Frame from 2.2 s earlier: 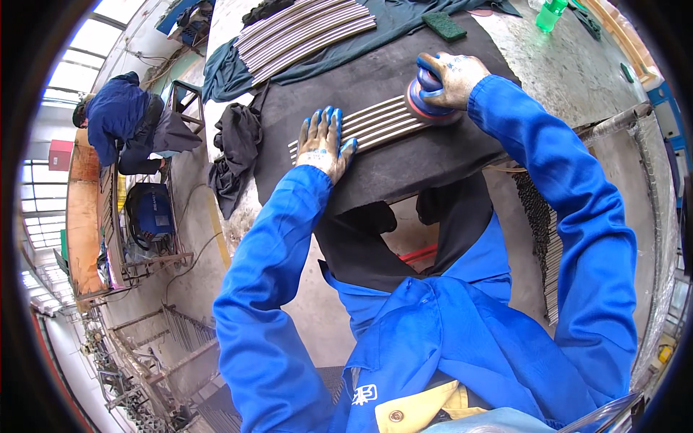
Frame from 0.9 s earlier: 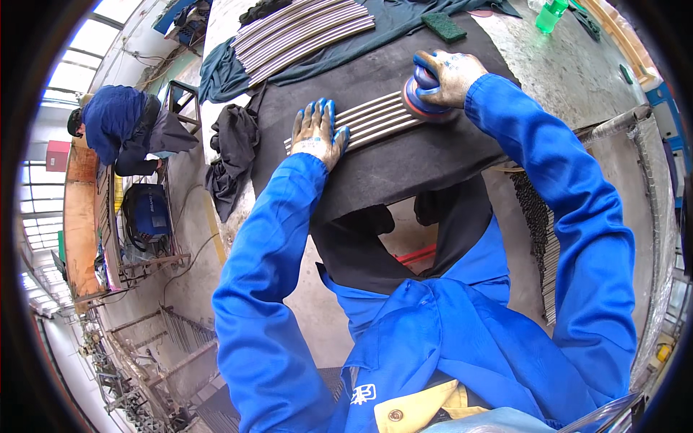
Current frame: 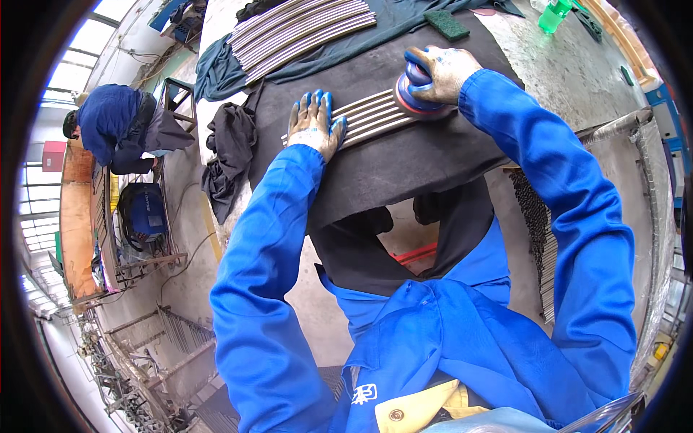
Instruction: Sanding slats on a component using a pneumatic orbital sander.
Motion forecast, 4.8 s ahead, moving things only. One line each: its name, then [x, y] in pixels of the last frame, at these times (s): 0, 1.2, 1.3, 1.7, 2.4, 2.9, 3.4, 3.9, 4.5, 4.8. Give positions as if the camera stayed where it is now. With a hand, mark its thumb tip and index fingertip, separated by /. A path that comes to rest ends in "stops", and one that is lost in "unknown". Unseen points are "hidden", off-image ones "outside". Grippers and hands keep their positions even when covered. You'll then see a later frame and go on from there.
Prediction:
pneumatic orbital sander: [420, 92] [405, 89] [402, 89] [400, 87] [400, 83] [401, 92] [401, 99] [412, 101] [434, 97] [438, 106]
bunch of steel rods: [364, 118] [360, 115] [359, 113] [359, 112] hidden hidden hidden [364, 123] [371, 126] [374, 131]
right hand: [415, 88]/[409, 51] [403, 88]/[395, 51] [400, 87]/[393, 51] [394, 85]/[388, 49] [392, 78]/[387, 43] [397, 92]/[390, 55] [393, 97]/[386, 58] [407, 100]/[401, 60] [430, 96]/[426, 58] [433, 101]/[429, 62]

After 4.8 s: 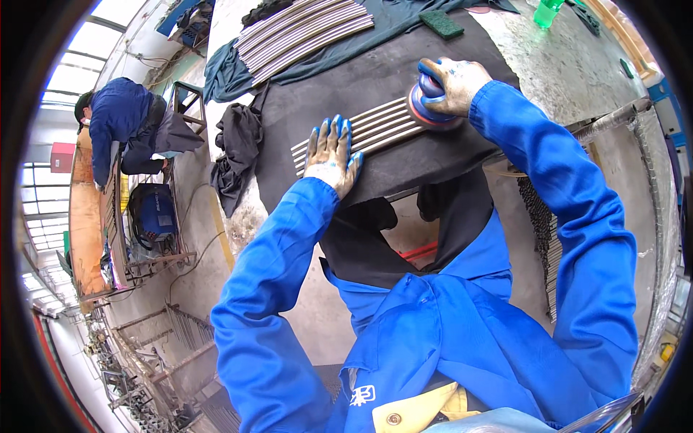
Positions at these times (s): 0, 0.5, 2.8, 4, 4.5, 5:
pneumatic orbital sander: [434, 102] [426, 85] [402, 87] [395, 85] [424, 88] [481, 54]
bunch of steel rods: [375, 128] [371, 120] hidden [363, 111] [370, 112] [378, 123]
left hand: [358, 153]/[345, 121] [351, 131]/[337, 104] unknown
right hand: [429, 97]/[424, 60] [420, 79]/[416, 47] [399, 92]/[394, 56] [389, 88]/[382, 56] [422, 87]/[414, 53] [475, 45]/[475, 19]

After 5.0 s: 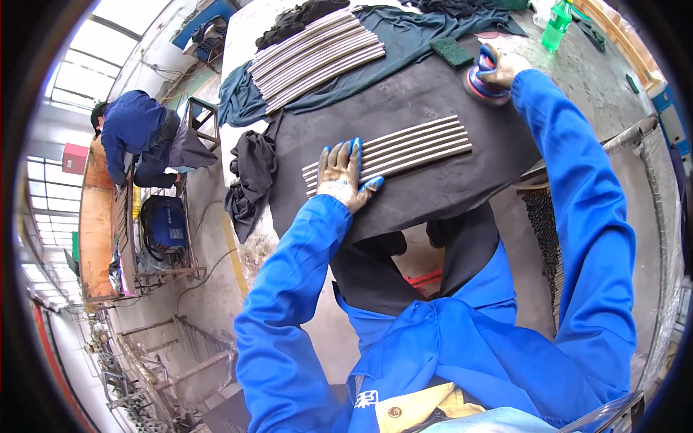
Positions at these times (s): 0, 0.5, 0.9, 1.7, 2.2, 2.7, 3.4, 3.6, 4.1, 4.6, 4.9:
black rag: [250, 179] [250, 179] [250, 179] [234, 153] [386, 204] [417, 118] [406, 145] [448, 128] [483, 125] [423, 140] [416, 130]
left hand: [374, 176]/[355, 139] [339, 167]/[323, 142] [314, 155]/[311, 144] [217, 164]/[213, 145] [364, 219]/[375, 197] [353, 133]/[327, 85] [350, 181]/[340, 150] [352, 179]/[339, 147] [356, 182]/[343, 152] unknown
right hand: [482, 72]/[482, 44] [464, 77]/[463, 48] [440, 109]/[438, 94] [408, 161]/[395, 133] [392, 111]/[365, 106] [440, 101]/[426, 86] [353, 178]/[345, 150] [434, 142]/[425, 117] [495, 134]/[485, 107] [396, 167]/[392, 146] [417, 157]/[407, 133]

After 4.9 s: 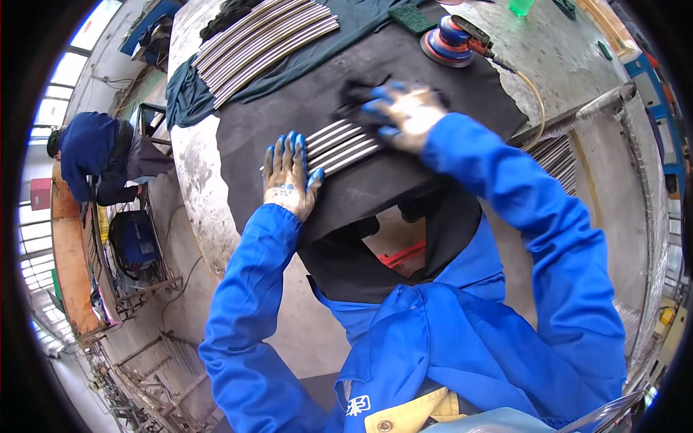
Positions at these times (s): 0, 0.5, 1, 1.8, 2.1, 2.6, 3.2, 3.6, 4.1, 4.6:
black rag: [381, 106] [415, 92] [398, 90] [249, 147] [350, 128] [230, 195] [364, 126] [250, 187] [363, 134] [264, 173]
left hand: [318, 173]/[301, 139] [323, 170]/[304, 136] [319, 173]/[296, 139] [253, 147]/[234, 128] [364, 155]/[369, 114] [241, 213]/[227, 180] [398, 145]/[392, 101] [251, 209]/[245, 173] [388, 141]/[386, 100] [264, 190]/[258, 151]
right hand: [384, 135]/[371, 110] [421, 119]/[410, 91] [403, 114]/[399, 93] [379, 101]/[372, 72] [400, 119]/[388, 92] unknown

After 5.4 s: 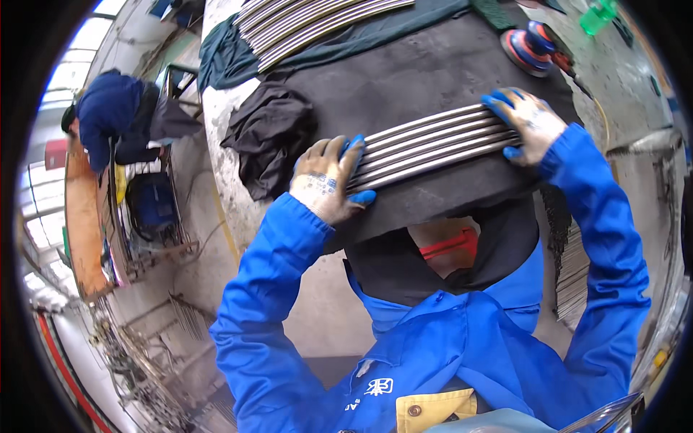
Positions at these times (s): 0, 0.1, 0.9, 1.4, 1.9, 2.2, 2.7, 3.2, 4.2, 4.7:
bunch of steel rods: [430, 145] [429, 144] [446, 181] [572, 286] [574, 248] [594, 195] [594, 168] stops
left hand: [362, 192]/[354, 139] [359, 190]/[354, 139] [367, 184]/[361, 166] [556, 215]/[584, 203] [466, 202]/[492, 168] [453, 196]/[475, 160] [454, 191]/[476, 162] [454, 189]/[479, 161] stops
right hand: [516, 148]/[491, 97] [509, 145]/[482, 97] [481, 154]/[481, 151] [539, 318]/[543, 310] [544, 263]/[541, 263] [563, 202]/[560, 201] [565, 163]/[562, 173] [565, 180]/[582, 171] [562, 170]/[578, 162] [562, 174]/[578, 168]

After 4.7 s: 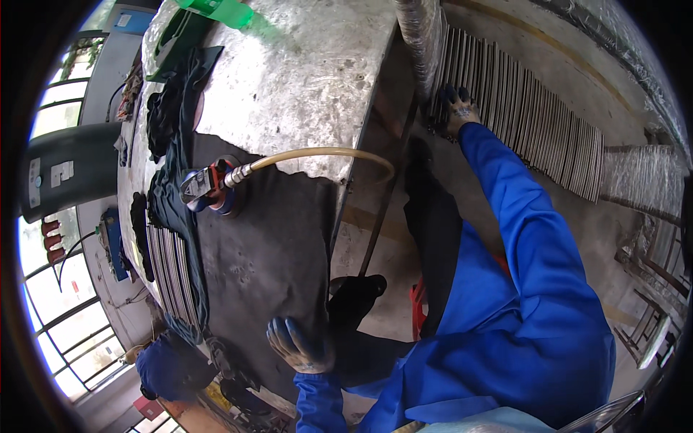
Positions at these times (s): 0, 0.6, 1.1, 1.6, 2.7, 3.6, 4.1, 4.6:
black rag: [225, 360] [225, 360] [222, 336] [222, 341] [219, 359] [223, 369] stops
loose bunch of steel rods: hidden hidden hidden hidden hidden [202, 272] [226, 270] [210, 278]
left hand: [314, 326]/[287, 322] [314, 342]/[279, 332] [240, 341]/[223, 336] [238, 342]/[212, 339] [215, 345]/[207, 347] [208, 290]/[190, 287] [202, 275]/[185, 275] [213, 284]/[198, 278]
right hand: [434, 121]/[440, 91] [455, 182]/[455, 149] [479, 225]/[490, 189] [406, 279]/[389, 263] [296, 265]/[274, 234] unknown

